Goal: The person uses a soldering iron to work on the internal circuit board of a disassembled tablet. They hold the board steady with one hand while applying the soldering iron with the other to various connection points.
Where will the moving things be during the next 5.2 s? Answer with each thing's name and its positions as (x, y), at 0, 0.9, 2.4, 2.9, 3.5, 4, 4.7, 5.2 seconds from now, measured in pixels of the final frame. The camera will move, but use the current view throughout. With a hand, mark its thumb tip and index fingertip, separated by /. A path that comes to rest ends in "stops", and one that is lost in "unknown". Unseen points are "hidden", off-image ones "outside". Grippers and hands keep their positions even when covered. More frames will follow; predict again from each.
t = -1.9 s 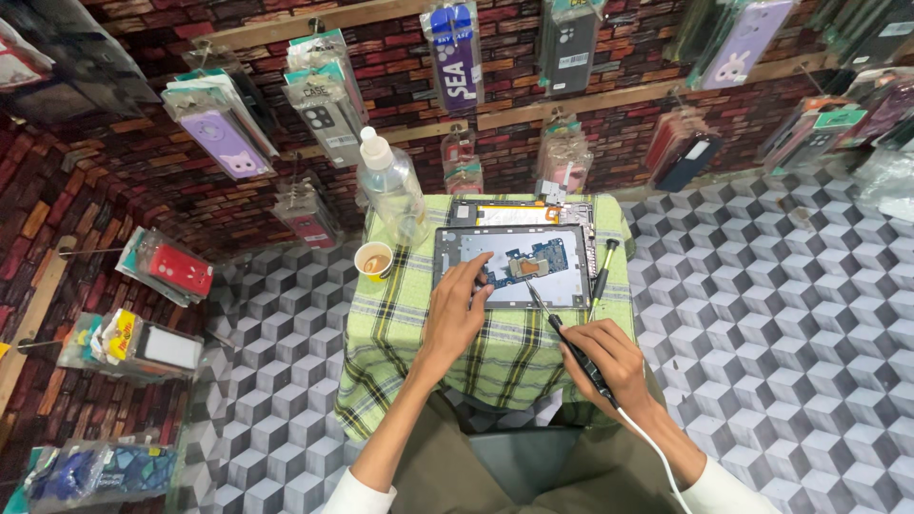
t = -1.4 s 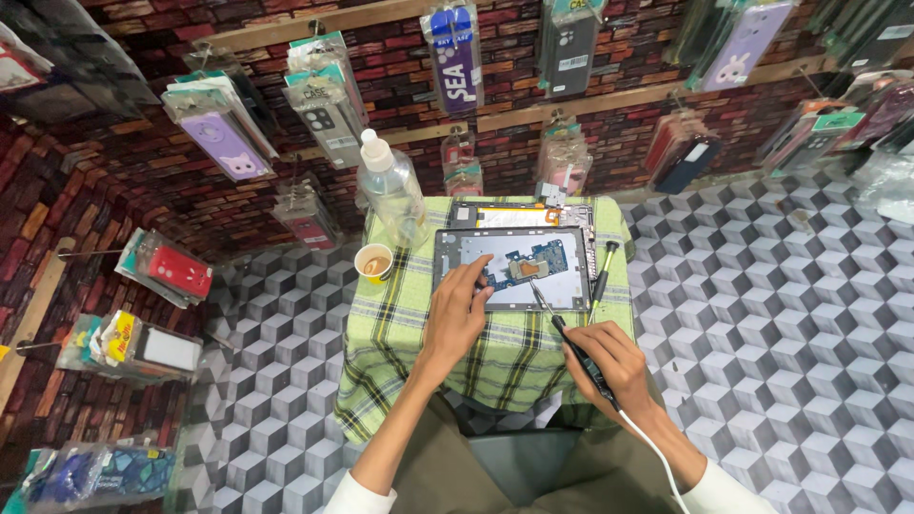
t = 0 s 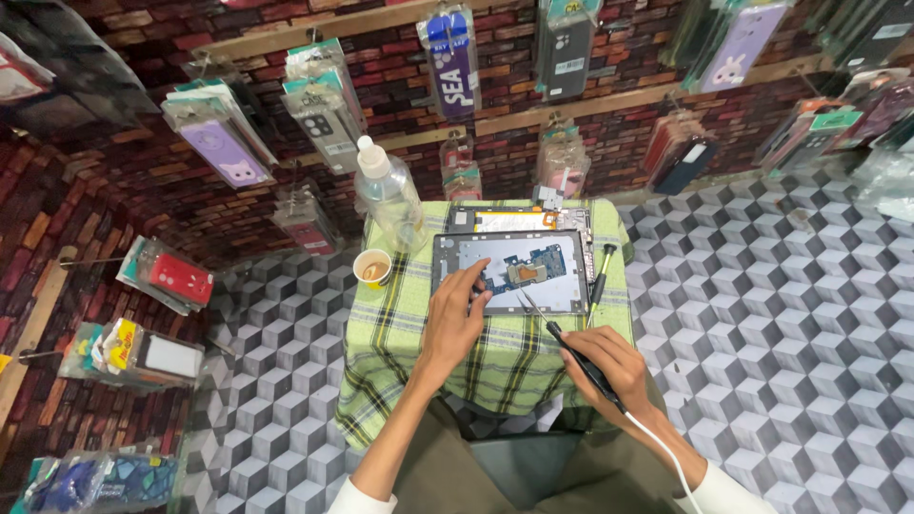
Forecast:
black soldering iron with white cord: (577, 357) (568, 355) (555, 360) (553, 361) (553, 358) (550, 356) (549, 355) (601, 335)
right hand: (566, 350)/(567, 337) (558, 350)/(558, 335) (545, 355)/(545, 339) (544, 358)/(542, 341) (544, 356)/(542, 338) (540, 353)/(538, 334) (539, 353)/(538, 333) (590, 330)/(597, 315)

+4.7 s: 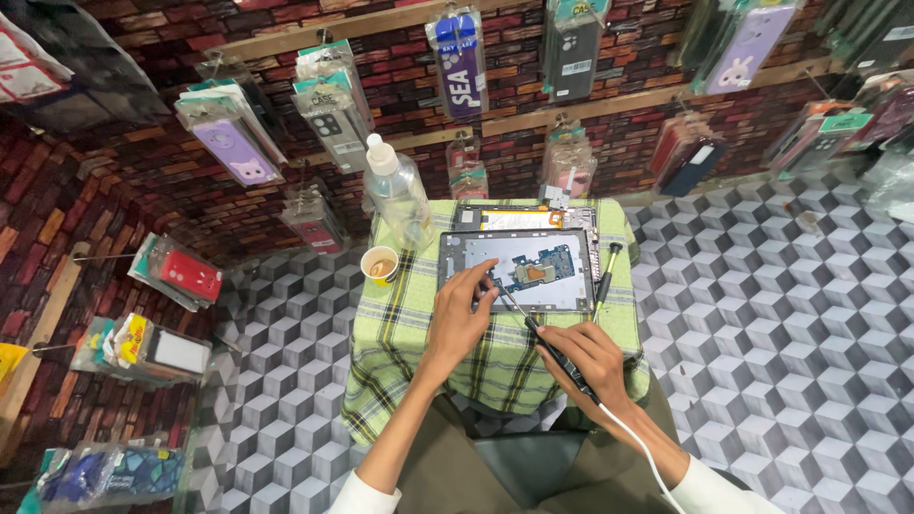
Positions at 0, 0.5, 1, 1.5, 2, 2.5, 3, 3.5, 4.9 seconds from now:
black soldering iron with white cord: (553, 351) (606, 332) (611, 322) (613, 319) (610, 320) (604, 331) (610, 328) (612, 328) (589, 342)
left hand: (494, 293)/(495, 260) (491, 289)/(490, 268) (482, 292)/(491, 282) (507, 299)/(498, 271) (498, 290)/(493, 266) stops
right hand: (543, 349)/(543, 329) (594, 327)/(601, 312) (601, 319)/(608, 301) (604, 316)/(608, 299) (601, 318)/(606, 302) (593, 323)/(594, 315) (605, 320)/(603, 313) (607, 321)/(604, 314) (582, 337)/(583, 325)

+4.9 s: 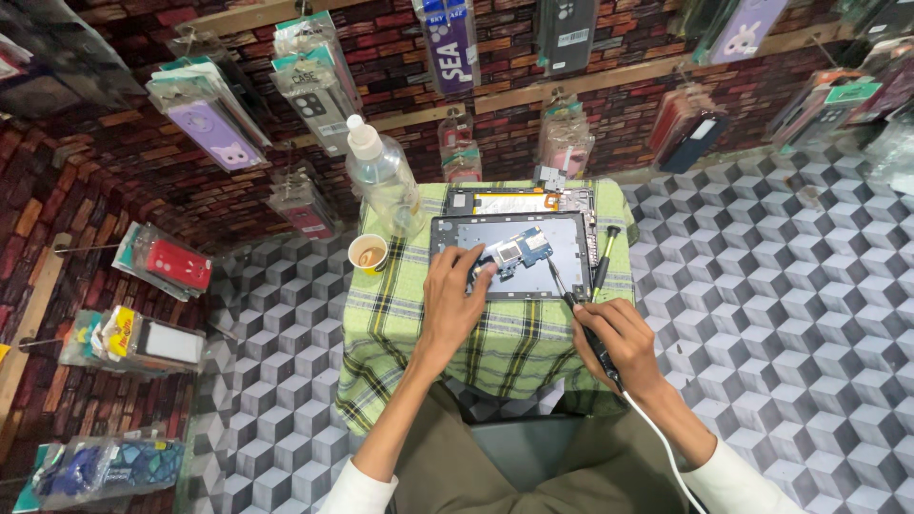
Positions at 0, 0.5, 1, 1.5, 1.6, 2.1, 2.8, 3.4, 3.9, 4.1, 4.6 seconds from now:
left hand: (492, 268)/(483, 247) (516, 266)/(503, 247) (511, 261)/(508, 244) (510, 258)/(507, 243) (510, 258)/(507, 242) (513, 260)/(508, 242) (516, 263)/(515, 241) (517, 266)/(522, 230) (516, 268)/(518, 235) (515, 268)/(518, 235) (522, 258)/(513, 259)

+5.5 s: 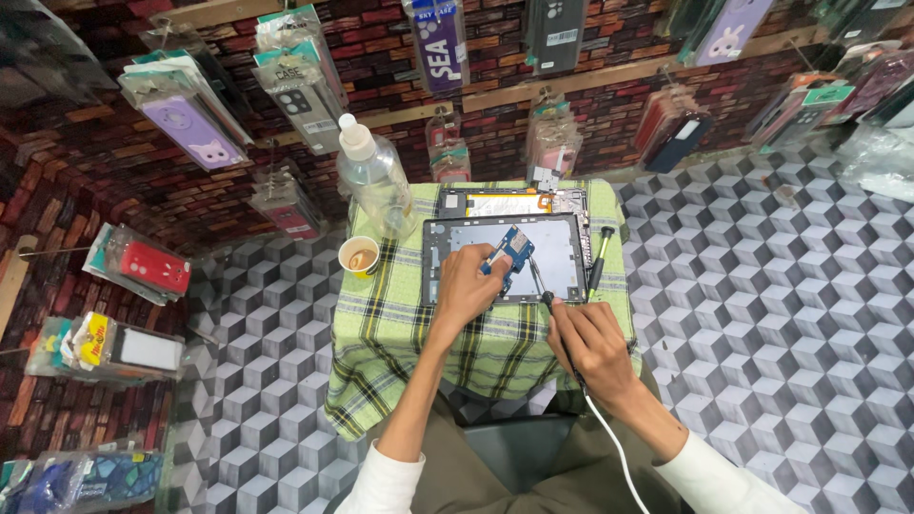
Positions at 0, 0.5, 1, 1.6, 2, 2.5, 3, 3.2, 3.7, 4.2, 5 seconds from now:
black soldering iron with white cord: (558, 326) (557, 326) (562, 323) (558, 326) (569, 330) (604, 313) stops
left hand: (506, 258)/(500, 267) (506, 258)/(500, 264) (506, 259)/(497, 264) (506, 260)/(492, 260) (506, 261)/(499, 261) (505, 275)/(500, 254) (500, 276)/(496, 243) stops
right hand: (552, 319)/(557, 300) (549, 326)/(548, 299) (555, 316)/(556, 299) (550, 322)/(549, 299) (559, 323)/(560, 306) (589, 314)/(588, 293) (596, 309)/(591, 295) stops

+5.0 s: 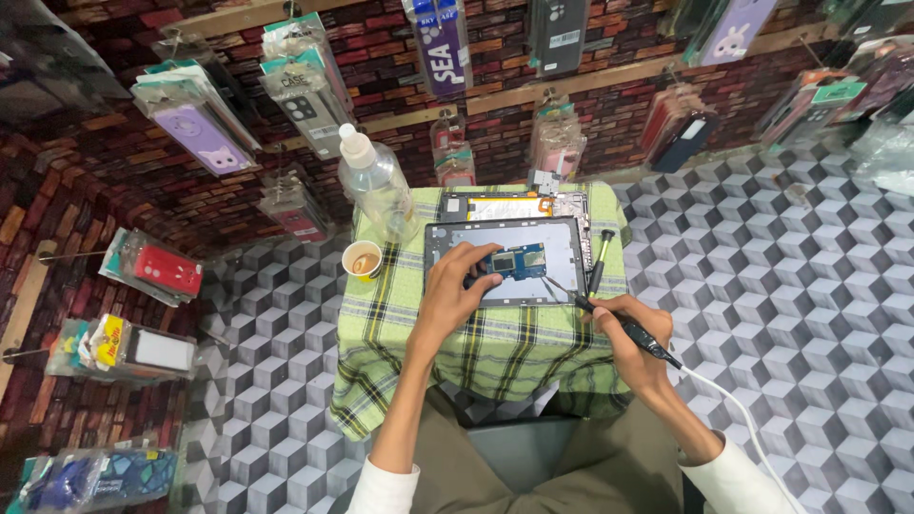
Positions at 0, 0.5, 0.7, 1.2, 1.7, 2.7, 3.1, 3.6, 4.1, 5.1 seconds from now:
left hand: (500, 279)/(498, 245) (499, 280)/(498, 245) (500, 280)/(499, 245) (500, 278)/(498, 245) (498, 276)/(498, 245) (481, 284)/(494, 239) (478, 269)/(472, 252) (474, 271)/(476, 247) (473, 271)/(471, 253) (473, 270)/(470, 253)

